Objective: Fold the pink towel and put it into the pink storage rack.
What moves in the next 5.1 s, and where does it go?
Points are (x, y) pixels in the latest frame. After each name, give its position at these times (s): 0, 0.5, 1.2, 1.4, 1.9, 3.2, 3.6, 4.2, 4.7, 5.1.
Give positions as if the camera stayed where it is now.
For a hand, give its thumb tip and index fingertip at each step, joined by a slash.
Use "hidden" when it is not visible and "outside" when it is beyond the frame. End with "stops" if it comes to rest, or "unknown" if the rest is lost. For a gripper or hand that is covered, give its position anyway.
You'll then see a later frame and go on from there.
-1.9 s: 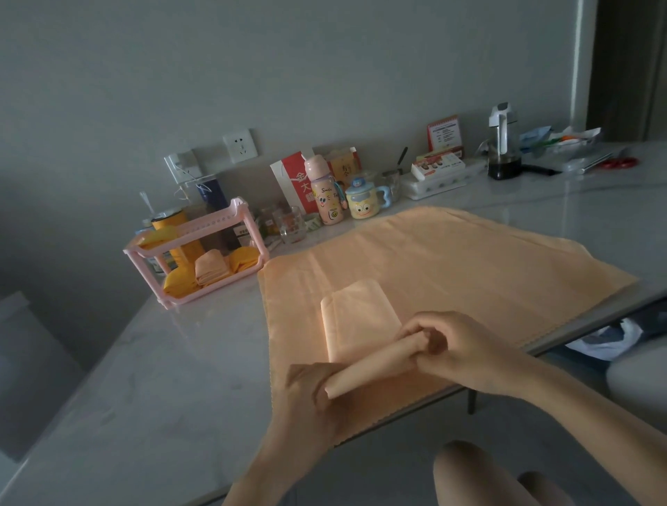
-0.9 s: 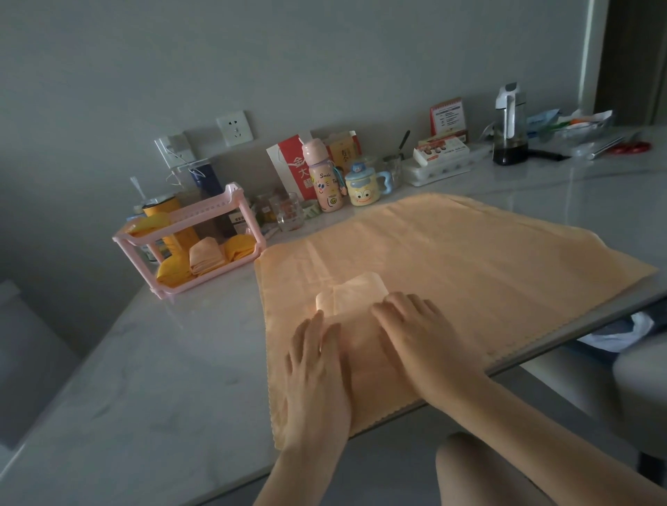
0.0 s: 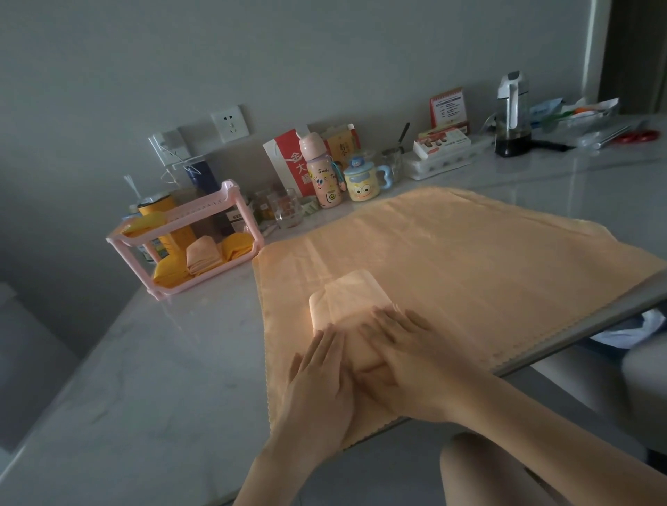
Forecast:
peach-pink towel: (353, 321) (358, 329) (355, 339) (353, 333) (337, 332) (232, 237) (229, 231) (235, 235) stops
left hand: (343, 357)/(341, 312) (338, 358)/(353, 342) (320, 334)/(317, 374) (325, 318)/(298, 339) (317, 307)/(330, 301) (187, 300)/(196, 284) (178, 306)/(195, 290) (177, 308)/(196, 292) (184, 305)/(196, 298) (189, 305)/(196, 300)
right hand: (352, 367)/(352, 315) (384, 341)/(378, 336) (378, 309)/(398, 316) (377, 309)/(395, 307) (374, 272)/(378, 262) (230, 237)/(224, 222) (229, 229)/(224, 213) (229, 239)/(231, 234) (217, 252)/(215, 238) (280, 315)/(268, 288)

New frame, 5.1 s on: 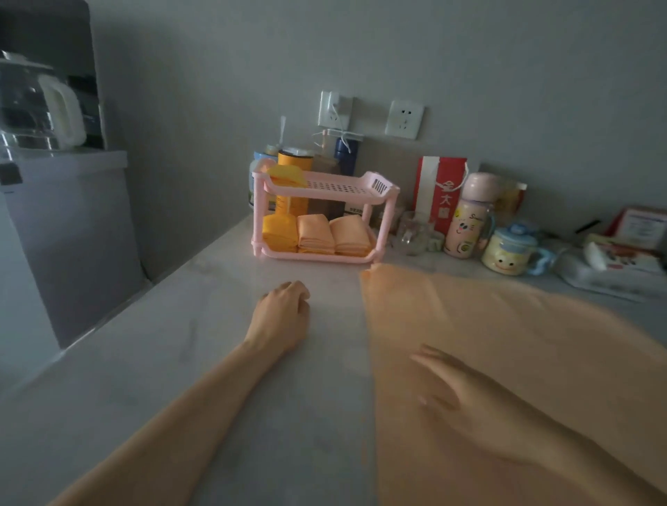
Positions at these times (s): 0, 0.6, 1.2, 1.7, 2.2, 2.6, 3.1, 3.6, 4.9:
peach-pink towel: (505, 360) (505, 360) outside outside outside outside (624, 485) (630, 486) outside
left hand: (298, 296)/(305, 291) outside outside outside outside outside (371, 438)/(373, 439) outside/(514, 446) (303, 460)/outside
right hand: (411, 390)/(403, 340) outside outside outside outside outside outside outside/(525, 468) outside

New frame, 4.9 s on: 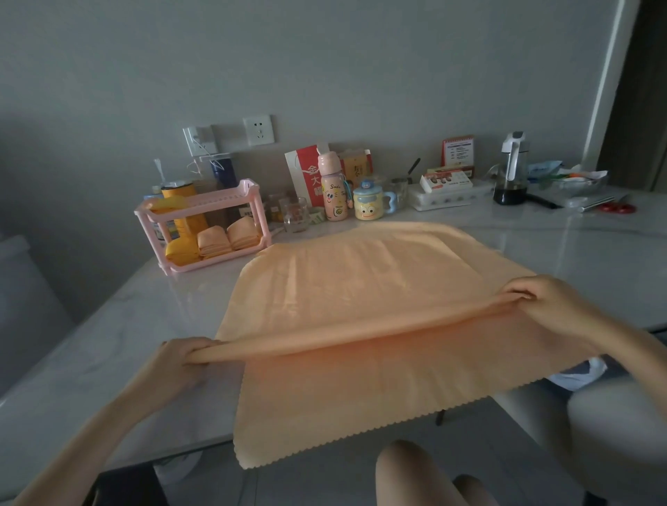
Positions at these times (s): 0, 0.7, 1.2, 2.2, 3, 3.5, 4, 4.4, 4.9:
peach-pink towel: (367, 303) (359, 306) (362, 305) (366, 317) (361, 313) (363, 311) (358, 315) (368, 325) (366, 324)
left hand: (201, 364)/(231, 361) (213, 331)/(198, 351) (199, 334)/(195, 317) (283, 340)/(274, 312) (278, 341)/(265, 313) (270, 363)/(252, 321) (217, 337)/(233, 330) (198, 339)/(194, 347) (215, 326)/(196, 352)
right hand: (513, 299)/(494, 307) (503, 277)/(500, 281) (518, 286)/(519, 279) (343, 339)/(359, 303) (415, 320)/(423, 291) (460, 316)/(455, 291) (488, 306)/(462, 295) (505, 303)/(505, 301) (497, 284)/(505, 303)

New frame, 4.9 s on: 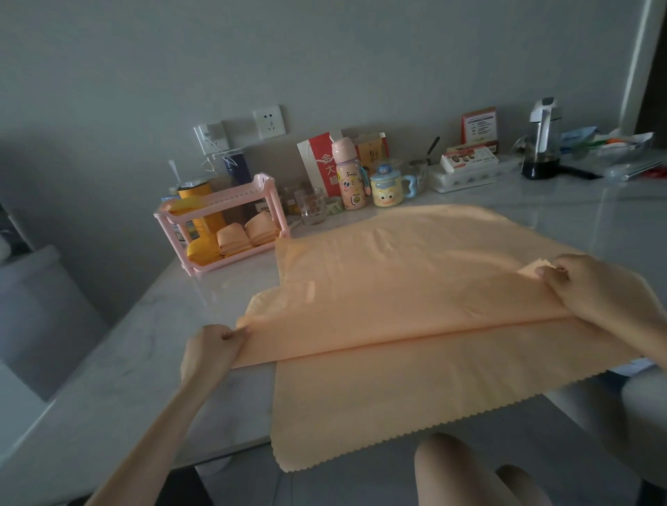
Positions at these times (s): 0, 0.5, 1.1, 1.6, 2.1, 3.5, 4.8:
left hand: (242, 325)/(226, 352) (239, 321)/(230, 305) (323, 337)/(315, 309) (280, 344)/(265, 319) (275, 346)/(262, 321) (227, 343)/(231, 354) (330, 320)/(327, 294)
right hand: (540, 266)/(551, 286) (536, 272)/(526, 263) (365, 333)/(375, 298) (420, 324)/(420, 286) (478, 312)/(480, 279) (555, 271)/(554, 270) (369, 320)/(375, 291)

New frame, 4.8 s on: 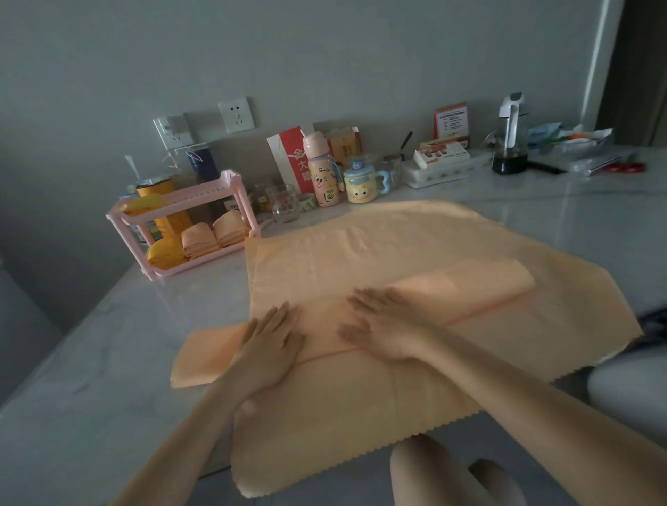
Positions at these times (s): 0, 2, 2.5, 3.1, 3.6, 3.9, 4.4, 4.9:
peach-pink towel: (365, 318) (370, 298) (366, 301) (375, 314) (364, 312) (371, 329) (364, 315) (363, 312)
left hand: (300, 326)/(297, 299) (349, 244)/(339, 233) (401, 346)/(383, 309) (415, 419)/(401, 341) (353, 380)/(381, 355) (366, 427)/(370, 383) (350, 345)/(328, 380) (345, 374)/(364, 361)
right hand: (340, 325)/(348, 294) (390, 321)/(385, 313) (410, 342)/(405, 324) (423, 358)/(395, 332) (420, 382)/(403, 339) (426, 396)/(409, 387) (396, 324)/(405, 320) (417, 327)/(415, 310)

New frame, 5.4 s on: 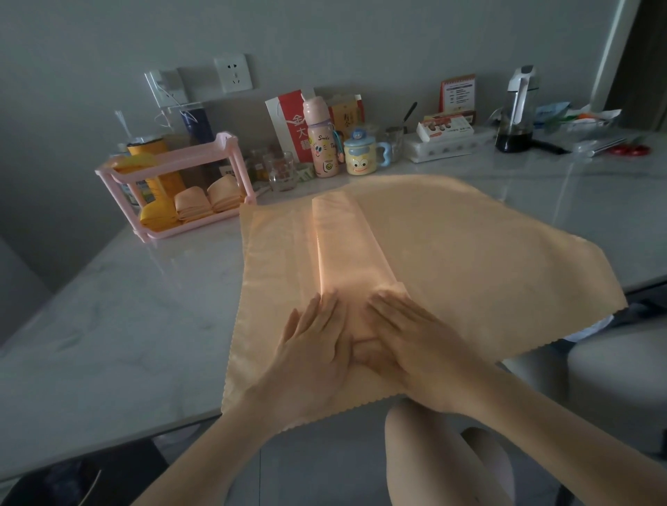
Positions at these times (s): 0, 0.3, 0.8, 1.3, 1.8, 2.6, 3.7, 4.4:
peach-pink towel: (354, 273) (352, 273) (348, 276) (342, 281) (344, 283) (335, 280) (342, 290) (343, 284)
left hand: (353, 330)/(342, 289) (355, 343)/(344, 287) (327, 314)/(332, 330) (311, 302)/(307, 329) (312, 343)/(315, 306) (326, 322)/(323, 289) (310, 312)/(309, 318) (314, 321)/(317, 295)
right hand: (354, 337)/(370, 320) (362, 337)/(362, 298) (392, 310)/(374, 309) (371, 289)/(383, 283) (410, 308)/(395, 289) (336, 345)/(348, 290) (370, 303)/(380, 300) (375, 313)/(367, 291)

